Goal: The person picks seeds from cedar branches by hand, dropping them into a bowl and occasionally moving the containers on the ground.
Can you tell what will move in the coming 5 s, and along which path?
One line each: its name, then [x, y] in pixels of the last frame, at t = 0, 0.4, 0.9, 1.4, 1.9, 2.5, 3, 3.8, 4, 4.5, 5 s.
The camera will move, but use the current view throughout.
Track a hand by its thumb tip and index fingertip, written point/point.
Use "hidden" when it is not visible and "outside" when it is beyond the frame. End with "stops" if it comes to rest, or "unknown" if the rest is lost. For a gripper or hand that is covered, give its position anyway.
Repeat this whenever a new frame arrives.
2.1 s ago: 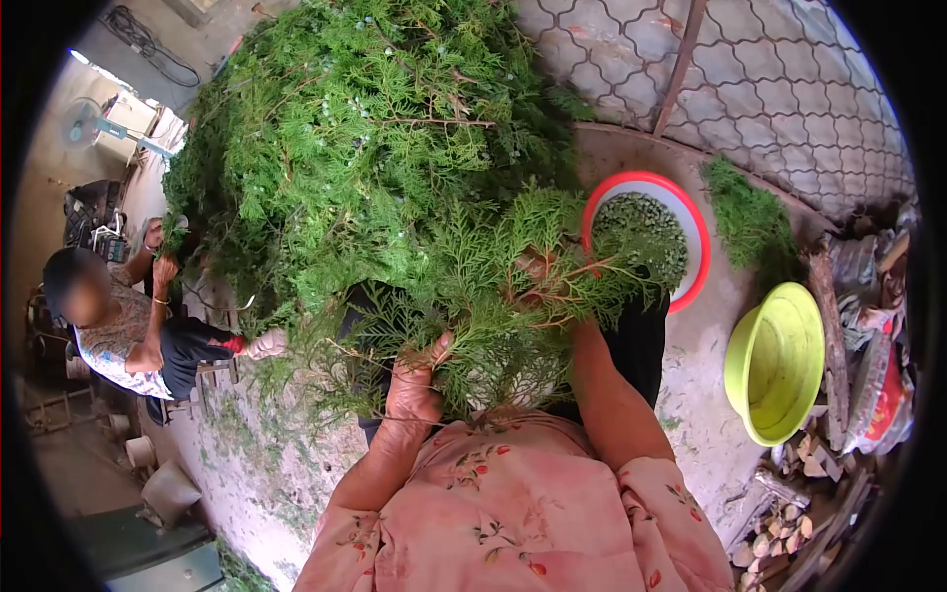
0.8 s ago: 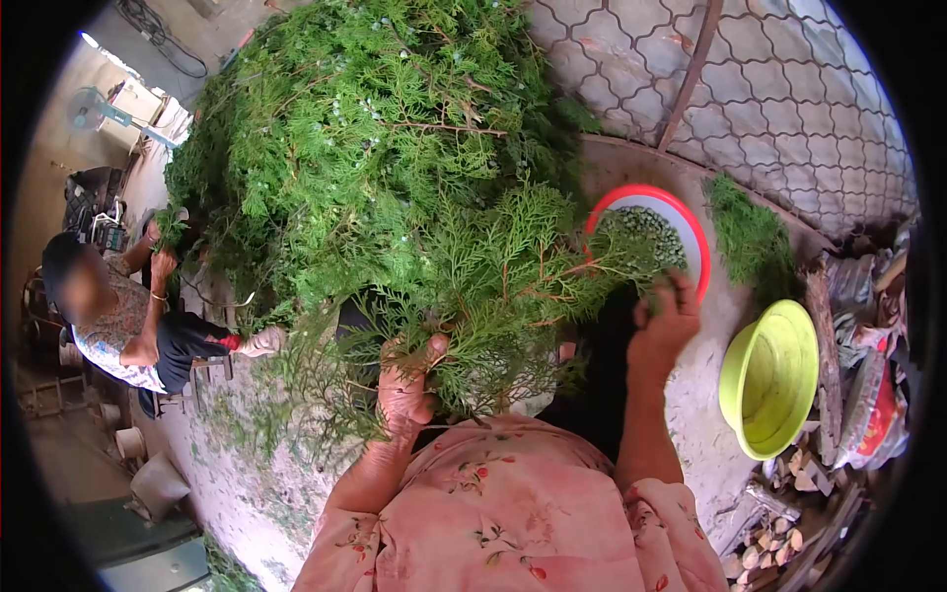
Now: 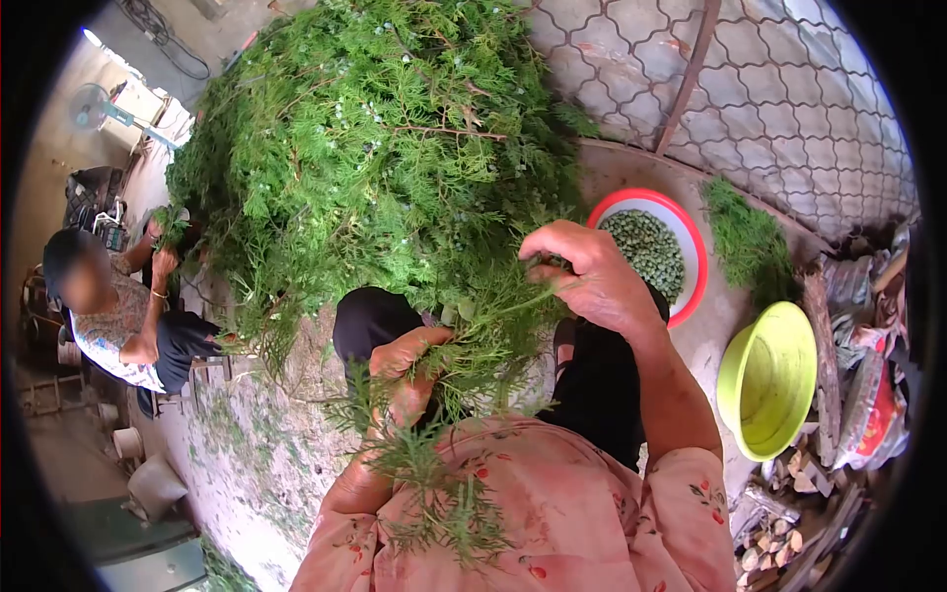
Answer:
green cedar branch: [473, 340] [474, 347] [464, 316] [469, 303] [467, 301] [490, 297] [509, 297] [504, 324] [503, 325] [497, 328] [497, 348]
left hand: [444, 350]/[446, 338] [445, 365]/[451, 340] [444, 333]/[428, 306] [495, 318]/[472, 292] [476, 311]/[461, 292] [459, 317]/[450, 296] [463, 323]/[456, 303] [478, 332]/[477, 316] [481, 336]/[480, 319] [462, 353]/[473, 322] [461, 363]/[481, 326]
right hand: [543, 275]/[525, 250] [551, 254]/[552, 232] [567, 243]/[552, 229] [490, 295]/[486, 279] [496, 287]/[491, 279] [602, 245]/[593, 234] [731, 236]/[706, 233] [513, 325]/[511, 291] [515, 315]/[517, 293] [557, 284]/[554, 263] [529, 298]/[519, 292]

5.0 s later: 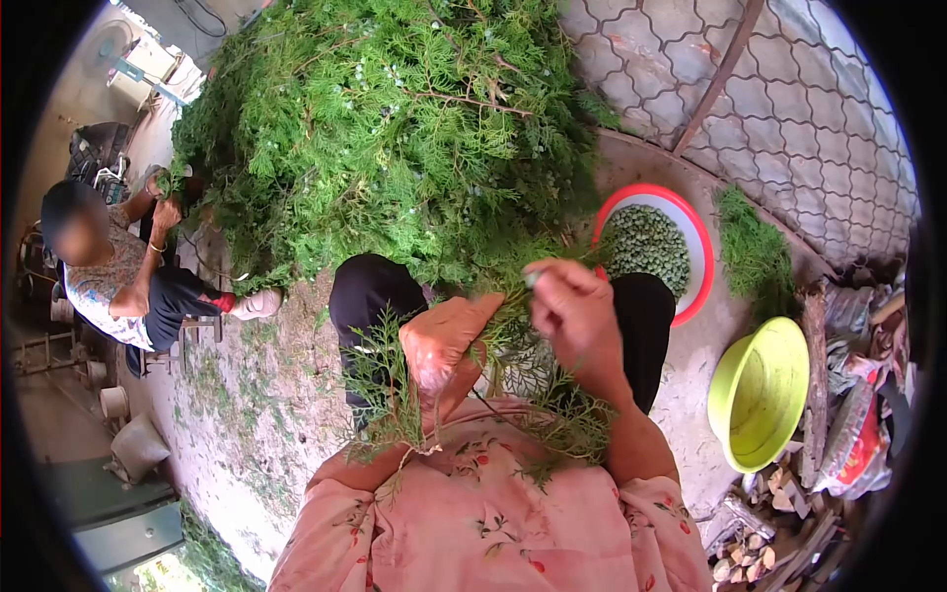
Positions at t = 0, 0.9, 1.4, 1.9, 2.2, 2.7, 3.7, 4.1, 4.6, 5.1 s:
green cedar branch: [511, 326] [479, 287] [467, 233] [483, 260] [479, 263] [510, 271] [503, 280] [514, 296] [514, 304] [508, 294]
left hand: [470, 338]/[497, 300] [425, 237]/[425, 236] [432, 219]/[450, 221] [498, 301]/[504, 276] [499, 287]/[494, 254] [482, 258]/[481, 246] [492, 284]/[489, 271] [505, 301]/[508, 293] [500, 318]/[507, 297] [509, 296]/[511, 297]
right hand: [550, 276]/[540, 269] [711, 242]/[707, 235] [535, 302]/[544, 276] [445, 296]/[438, 266] [505, 263]/[509, 251] [499, 300]/[501, 288] [539, 252]/[518, 258] [543, 262]/[540, 249] [518, 292]/[519, 261] [526, 292]/[524, 277]

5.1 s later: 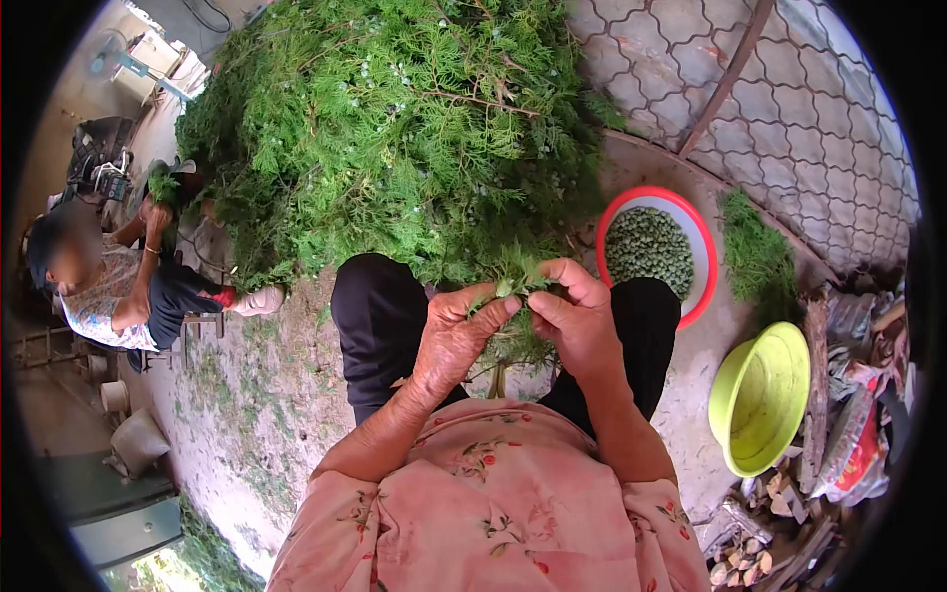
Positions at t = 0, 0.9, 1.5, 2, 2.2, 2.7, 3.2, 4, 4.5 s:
green cedar branch: [515, 299] [526, 309] [518, 317] [498, 300] [488, 293] [556, 299] [525, 225] [442, 209] [175, 546]
left hand: [515, 302]/[517, 302] [516, 311]/[514, 309] [517, 321]/[513, 303] [455, 252]/[460, 264] [439, 241]/[448, 252] [554, 288]/[556, 278] [517, 329]/[507, 281] [390, 292]/[404, 305] outside/[186, 589]
right hand: [532, 298]/[531, 283] [582, 263]/[579, 254] [538, 293]/[531, 283] [692, 244]/[701, 238] [691, 238]/[686, 231] [477, 319]/[479, 314] [560, 269]/[551, 245] [535, 282]/[530, 264] [549, 265]/[546, 259]

